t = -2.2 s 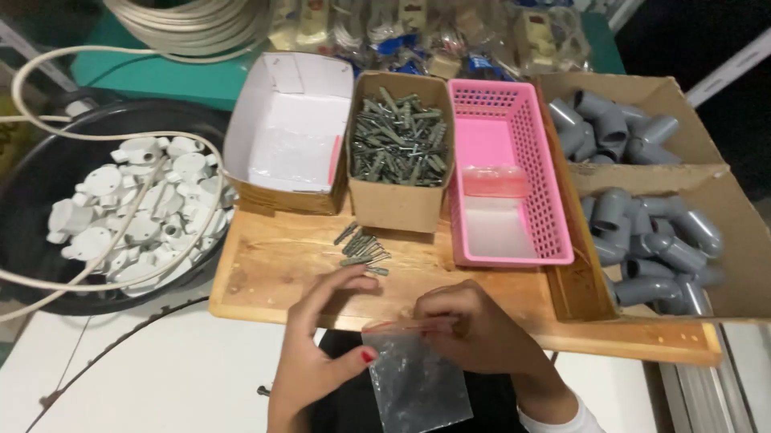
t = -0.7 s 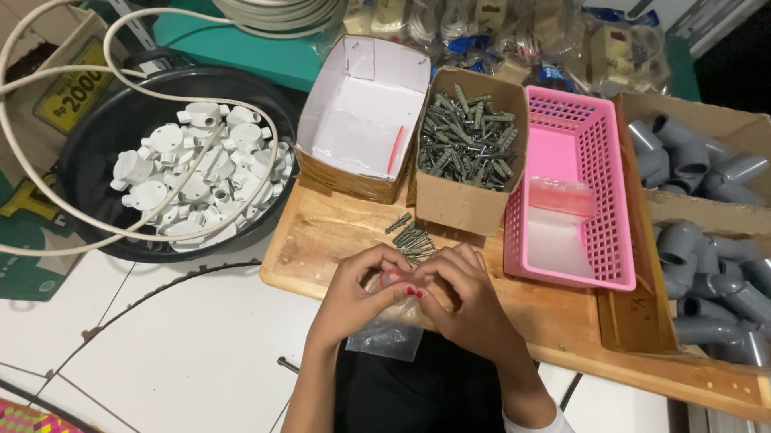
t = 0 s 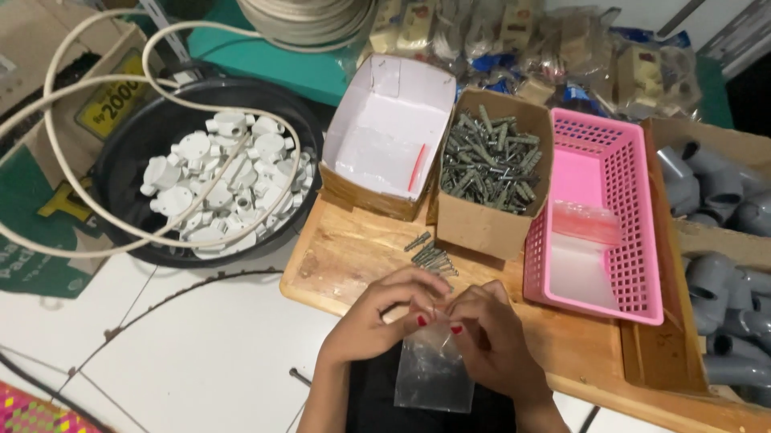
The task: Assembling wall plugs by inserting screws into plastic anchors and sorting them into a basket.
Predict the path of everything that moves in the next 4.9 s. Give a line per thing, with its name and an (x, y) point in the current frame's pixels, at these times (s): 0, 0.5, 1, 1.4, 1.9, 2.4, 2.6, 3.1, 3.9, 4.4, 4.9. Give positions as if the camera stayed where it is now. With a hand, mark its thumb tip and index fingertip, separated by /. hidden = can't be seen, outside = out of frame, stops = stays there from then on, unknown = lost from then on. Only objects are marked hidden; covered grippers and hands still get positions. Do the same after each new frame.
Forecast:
clear zip bag with red seal: (434, 367) (425, 340) (415, 326) (413, 323) (414, 329) (416, 334) (412, 333) (456, 289) (423, 282) (434, 287) (534, 365)
gray ribbed wall plug: hidden hidden hidden hidden (463, 289) (440, 306) hidden hidden hidden (402, 297) (402, 297)
left hand: (429, 311)/(439, 319) (425, 302)/(440, 315) (417, 282)/(420, 306) (414, 278)/(418, 299) (420, 285)/(423, 310) (423, 294)/(427, 320) (419, 292)/(422, 316) (343, 260)/(403, 218) (407, 273)/(415, 238) (408, 268)/(410, 261) (491, 337)/(486, 339)
right hand: (451, 323)/(451, 325) (460, 315)/(448, 312) (462, 297)/(443, 265) (456, 300)/(452, 286) (470, 300)/(473, 295) (461, 306)/(431, 293) (452, 309)/(425, 289) (506, 305)/(501, 305) (451, 307)/(429, 292) (467, 309)/(452, 291) (641, 426)/(596, 381)

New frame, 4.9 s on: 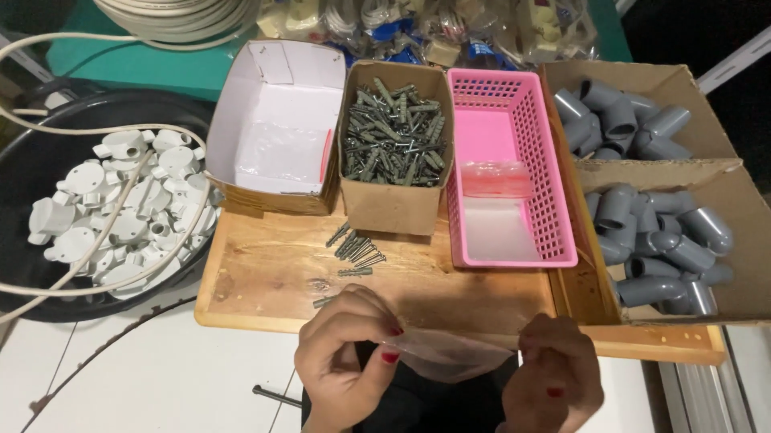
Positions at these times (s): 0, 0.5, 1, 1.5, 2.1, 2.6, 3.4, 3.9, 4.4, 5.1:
clear zip bag with red seal: (448, 354) (461, 364) (502, 340) (561, 361) (490, 393) (520, 213) (499, 197) (499, 208) stops
gray ribbed wall plug: (325, 301) (325, 301) (325, 301) (325, 301) (325, 301) (325, 301) (325, 301) (325, 301) (342, 295) (371, 274)
silver screw: hidden hidden hidden hidden hidden hidden hidden hidden (367, 263) (391, 265)
left hand: (393, 338)/(394, 338) (432, 324)/(435, 346) (474, 341)/(471, 339) (520, 395)/(523, 360) (442, 388)/(447, 380) (464, 260)/(457, 235) (277, 313)/(278, 301) (337, 305)/(327, 280) (343, 296)/(343, 292) (374, 277)/(374, 273)
right hand: (563, 385)/(527, 343) (501, 336)/(492, 336) (574, 320)/(557, 322) (670, 320)/(636, 315) (518, 427)/(480, 345) (550, 220)/(541, 212) (494, 235)/(491, 247) (481, 250)/(461, 259) (397, 271)/(378, 254) (403, 271)/(395, 267)

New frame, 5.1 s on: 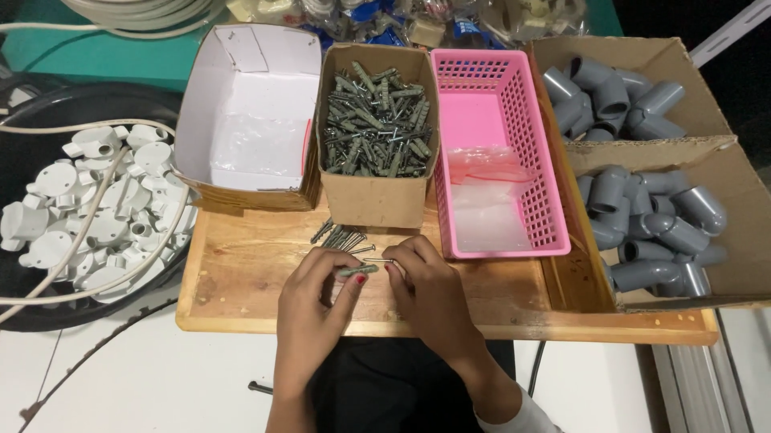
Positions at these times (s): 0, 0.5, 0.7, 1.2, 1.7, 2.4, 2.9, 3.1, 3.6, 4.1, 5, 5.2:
bunch of screws and wall plugs: (342, 238) (342, 238) (342, 238) (348, 242) (348, 249) (369, 246) (370, 245) (371, 246) (373, 245) (367, 246) (408, 140) (425, 145)
gray ribbed wall plug: (357, 271) (321, 254) (323, 248) hidden hidden hidden hidden hidden hidden hidden hidden hidden
left hand: (360, 274)/(360, 269) (328, 255)/(327, 251) (326, 252)/(331, 241) (339, 260)/(351, 233) (344, 266)/(360, 245) (352, 257)/(358, 241) (357, 263)/(358, 245) (359, 261)/(359, 242) (356, 260)/(358, 243) (357, 260)/(355, 249) (399, 153)/(405, 131) (420, 145)/(419, 139)
right hand: (391, 266)/(382, 261) (386, 278)/(372, 235) (385, 276)/(370, 235) (365, 267)/(366, 247) (372, 257)/(368, 251) (374, 254)/(376, 242) (374, 251)/(370, 236) (376, 252)/(369, 236) (381, 250)/(374, 232) (376, 246)/(362, 235) (422, 148)/(417, 151) (445, 130)/(433, 134)

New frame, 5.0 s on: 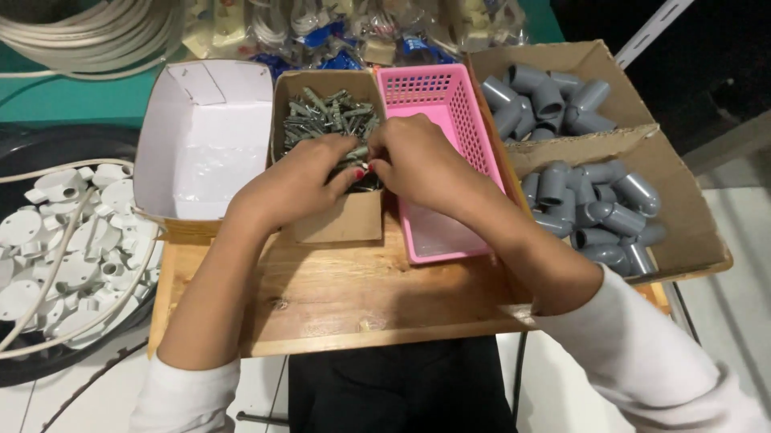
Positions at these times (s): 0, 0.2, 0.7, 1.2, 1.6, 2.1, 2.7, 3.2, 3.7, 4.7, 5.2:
bunch of screws and wall plugs: (360, 160) (375, 165) hidden hidden hidden hidden hidden hidden hidden hidden hidden
gray wall plug with screw: hidden hidden hidden hidden hidden hidden hidden (364, 114) (349, 117) (351, 132) hidden
left hand: (355, 172)/(361, 150) (373, 163)/(374, 157) (333, 135)/(356, 139) (309, 110)/(328, 111) (294, 109)/(327, 95) (238, 102)/(240, 80) (259, 110)/(260, 123) (345, 136)/(345, 101) (344, 126)/(346, 118) (337, 134)/(345, 131) (338, 149)/(341, 138)
right hand: (377, 165)/(374, 168) (394, 147)/(385, 152) (379, 141)/(347, 125) (367, 187)/(363, 179) (367, 164)/(354, 154) (376, 153)/(350, 136) (364, 174)/(356, 169) (361, 121)/(357, 112) (370, 112)/(363, 118) (368, 130)/(365, 133) (387, 141)/(367, 126)

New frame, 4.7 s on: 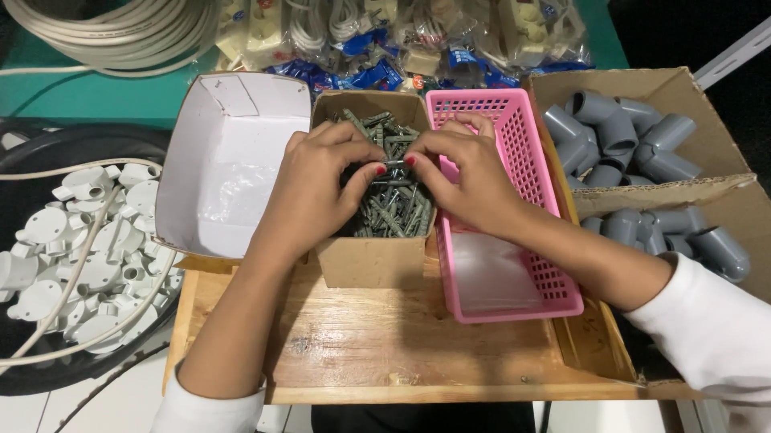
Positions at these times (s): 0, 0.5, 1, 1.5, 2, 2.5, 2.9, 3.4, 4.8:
gray wall plug with screw: (393, 183) (393, 183) (386, 188) (392, 153) (387, 167) (394, 159) (393, 163) (393, 159) hidden
left hand: (377, 166)/(387, 162) (377, 182)/(381, 170) (366, 151)/(376, 151) (390, 166)/(395, 150) (386, 168)/(388, 166) (384, 162)/(397, 154) (382, 163)/(395, 154) (380, 162)/(394, 155) (380, 174)/(386, 157)
right hand: (413, 161)/(408, 165) (431, 173)/(411, 156) (406, 199)/(404, 185) (398, 169)/(399, 159) (400, 158)/(405, 162) (404, 158)/(409, 170) (402, 158)/(400, 161) (401, 166)/(395, 160) (414, 171)/(399, 150)

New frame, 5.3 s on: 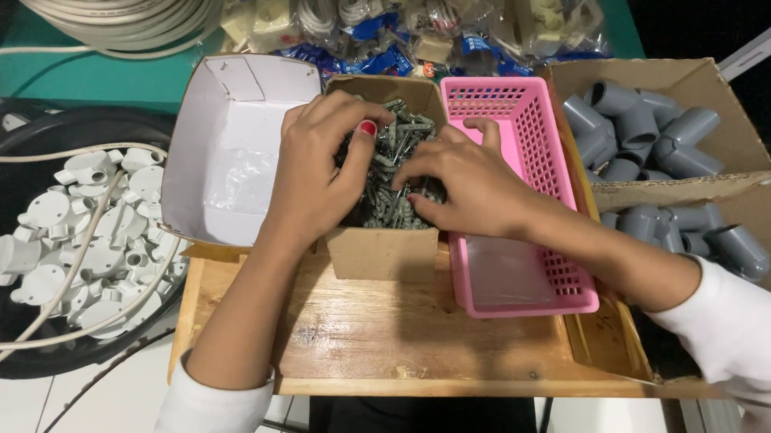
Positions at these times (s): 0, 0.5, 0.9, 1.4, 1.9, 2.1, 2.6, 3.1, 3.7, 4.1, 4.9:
gray wall plug with screw: hidden (394, 162) (405, 134) (399, 140) (392, 142) (396, 143) (389, 150) (400, 151) hidden hidden hidden
left hand: (365, 126)/(393, 124) (415, 183)/(413, 130) (387, 137)/(396, 136) (384, 132)/(383, 167) (402, 150)/(397, 138) (401, 149)/(399, 150) (399, 154)/(396, 152) (393, 154)/(370, 178) (372, 135)/(384, 126) (358, 121)/(373, 119) (394, 158)/(402, 159)
right hand: (420, 201)/(407, 189) (417, 152)/(408, 154) (423, 136)/(421, 139) (422, 139)/(417, 143) (424, 139)/(423, 144) (425, 140)/(424, 145) (416, 144)/(418, 148) (416, 146)/(411, 152) (418, 153)/(397, 121) (410, 125)/(389, 121) (424, 157)/(416, 164)

